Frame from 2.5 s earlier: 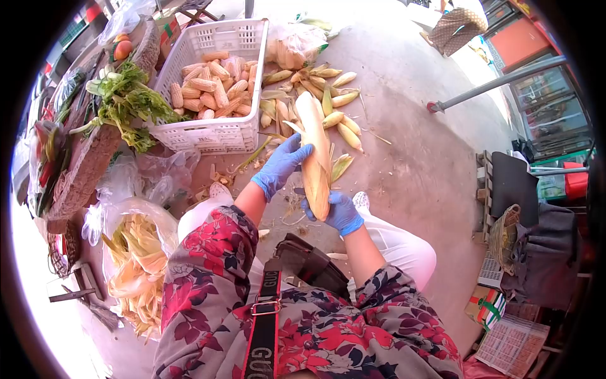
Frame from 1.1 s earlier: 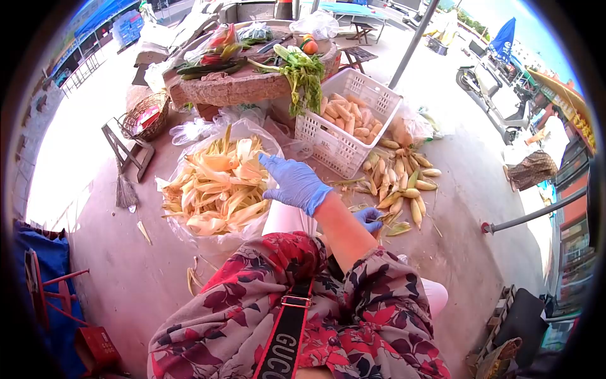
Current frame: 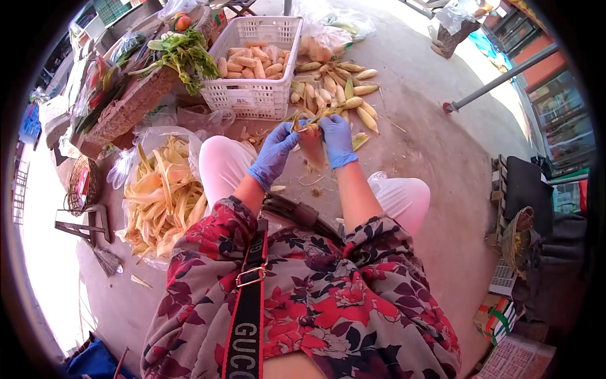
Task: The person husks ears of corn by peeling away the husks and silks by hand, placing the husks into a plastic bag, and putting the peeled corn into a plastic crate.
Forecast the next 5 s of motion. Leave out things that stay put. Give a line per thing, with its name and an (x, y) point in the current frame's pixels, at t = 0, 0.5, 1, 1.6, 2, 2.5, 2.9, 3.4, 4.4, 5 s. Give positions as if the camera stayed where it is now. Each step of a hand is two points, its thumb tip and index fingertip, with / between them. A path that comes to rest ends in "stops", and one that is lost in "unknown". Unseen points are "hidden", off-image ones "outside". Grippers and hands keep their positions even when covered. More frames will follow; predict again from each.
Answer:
pale ear of corn: (311, 142) (297, 134) (278, 113) (318, 115) (329, 111) (325, 109) (341, 131) (278, 132) (284, 144) (284, 98)
pale yellow corn husk bundle: hidden hidden (316, 152) (300, 131) (307, 130) (224, 118) (150, 115) (157, 168) hidden hidden
left hand: (296, 132)/(302, 125) (282, 99)/(292, 104) (260, 79)/(260, 86) (283, 105)/(281, 118) (319, 136)/(308, 115) (317, 144)/(314, 124) (171, 144)/(149, 127) (173, 166)/(165, 155) (238, 136)/(244, 130) (209, 144)/(202, 127)
right hand: (320, 120)/(320, 123) (301, 120)/(300, 119) (334, 167)/(329, 168) (320, 108)/(318, 106) (358, 88)/(324, 94) (326, 82)/(319, 93) (346, 118)/(330, 118) (285, 121)/(277, 118) (290, 153)/(298, 132) (287, 92)/(281, 98)

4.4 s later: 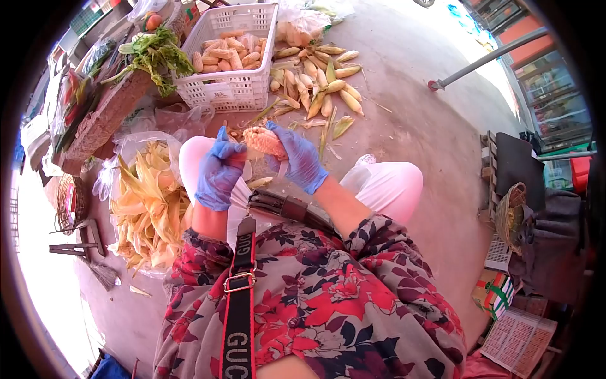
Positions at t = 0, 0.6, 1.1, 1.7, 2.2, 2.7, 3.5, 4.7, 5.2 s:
pale ear of corn: (265, 143) (263, 90) hidden hidden hidden hidden hidden hidden hidden
pinkish ear of corn: (327, 105) (327, 105) (327, 105) (333, 107) (294, 95) (301, 156) (320, 137) (336, 116) (285, 108)
corn husk bundle with brown silk: hidden hidden hidden hidden hidden hidden hidden (362, 102) (318, 153)
green husk leaf: (343, 126) (343, 126) (344, 113) (316, 132) stops
left hand: (216, 138)/(221, 131) (187, 149)/(178, 132) (303, 142)/(311, 127) (301, 126)/(306, 114) (287, 81)/(283, 70) (301, 138)/(294, 136) (319, 126)/(320, 125) (349, 129)/(338, 107) (269, 87)/(286, 91)
right hand: (272, 151)/(280, 129) (265, 84)/(259, 90) (334, 113)/(336, 118) (328, 112)/(333, 116) (298, 120)/(298, 109) (308, 140)/(305, 129) (331, 121)/(322, 117) (370, 104)/(359, 91) (353, 133)/(351, 143)

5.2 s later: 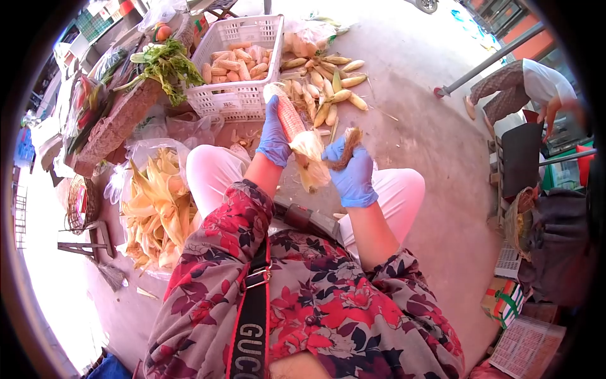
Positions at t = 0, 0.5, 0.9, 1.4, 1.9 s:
pinkish ear of corn: (287, 116) (284, 117) (279, 138) (264, 169) (271, 133)
corn husk bundle with brown silk: (317, 156) (303, 163) (302, 166) (194, 60) (150, 190)
left hand: (271, 95)/(288, 99) (269, 102)/(295, 105) (286, 138)/(289, 126) (247, 144)/(264, 139) (261, 132)/(270, 129)
right hand: (350, 136)/(347, 146) (297, 147)/(295, 127) (294, 172)/(290, 158) (171, 83)/(203, 43) (269, 140)/(276, 139)

